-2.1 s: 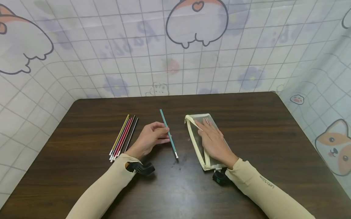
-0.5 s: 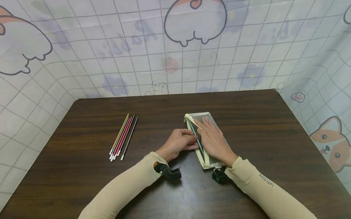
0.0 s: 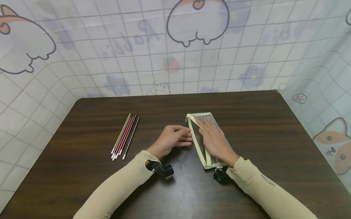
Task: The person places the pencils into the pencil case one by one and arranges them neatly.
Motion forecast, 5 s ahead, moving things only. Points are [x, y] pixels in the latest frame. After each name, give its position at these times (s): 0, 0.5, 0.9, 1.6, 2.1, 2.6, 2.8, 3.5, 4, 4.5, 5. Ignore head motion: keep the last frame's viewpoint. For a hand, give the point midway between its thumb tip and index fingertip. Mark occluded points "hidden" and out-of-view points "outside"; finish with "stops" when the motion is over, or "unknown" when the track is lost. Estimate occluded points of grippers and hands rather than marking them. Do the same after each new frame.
yellow pencil: [121, 133] [121, 133] [121, 133] [121, 133] [121, 133] [121, 133] [121, 133] [121, 133] [119, 134] [117, 133] [114, 131]
left hand: [190, 130] [171, 123] [153, 119] [129, 115] [121, 119] [120, 122] [120, 123] [123, 130] [124, 131] [122, 130] [120, 127]

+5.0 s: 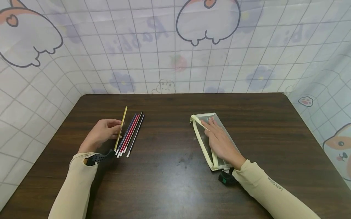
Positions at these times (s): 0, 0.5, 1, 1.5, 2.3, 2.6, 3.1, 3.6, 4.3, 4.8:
yellow pencil: [121, 128] [123, 127] [137, 125] [152, 125] [183, 132] [193, 138] [200, 141] [202, 141] hidden hidden
left hand: [125, 125] [127, 122] [139, 120] [153, 120] [182, 127] [192, 132] [199, 136] [201, 138] [191, 129] [164, 119]

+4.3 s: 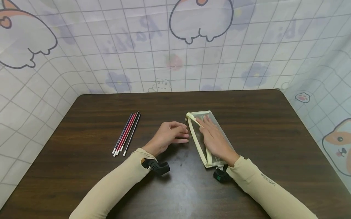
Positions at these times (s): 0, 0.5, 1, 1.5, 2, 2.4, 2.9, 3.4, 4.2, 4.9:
dark blue pencil: [123, 132] [123, 132] [123, 132] [123, 132] [123, 132] [123, 132] [124, 132] [124, 132] [120, 129] [130, 126]
left hand: [186, 127] [159, 118] [140, 115] [129, 118] [123, 121] [125, 124] [128, 129] [128, 130] [124, 125] [133, 122]

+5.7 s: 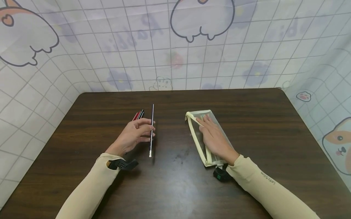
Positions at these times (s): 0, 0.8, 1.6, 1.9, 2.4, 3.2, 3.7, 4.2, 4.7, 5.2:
dark blue pencil: [152, 130] [171, 132] [185, 131] [191, 133] [196, 134] hidden hidden hidden hidden hidden
left hand: [154, 125] [171, 128] [183, 126] [189, 128] [196, 133] [196, 132] [176, 121] [149, 111] [132, 111] [130, 118]

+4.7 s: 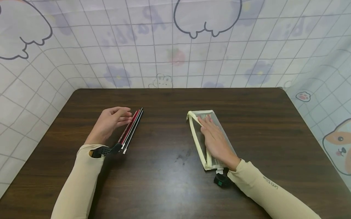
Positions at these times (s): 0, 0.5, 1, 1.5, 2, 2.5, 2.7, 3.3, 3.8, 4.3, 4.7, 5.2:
red pencil: [127, 130] [127, 130] [127, 130] [128, 129] [128, 129] [125, 128] [124, 127] [140, 125] [161, 127] [186, 131] [195, 135] [197, 136]
left hand: [132, 110] [129, 117] [130, 121] [131, 126] [131, 126] [129, 124] [129, 123] [142, 119] [161, 120] [182, 123] [189, 127] [192, 127]

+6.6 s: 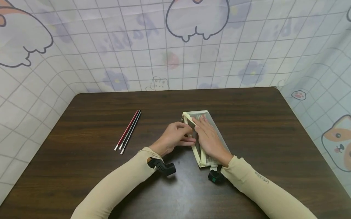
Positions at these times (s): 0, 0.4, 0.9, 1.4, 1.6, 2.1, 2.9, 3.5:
left hand: [190, 127] [166, 116] [137, 107] [126, 109] [125, 111] [126, 115] [132, 122] [132, 124]

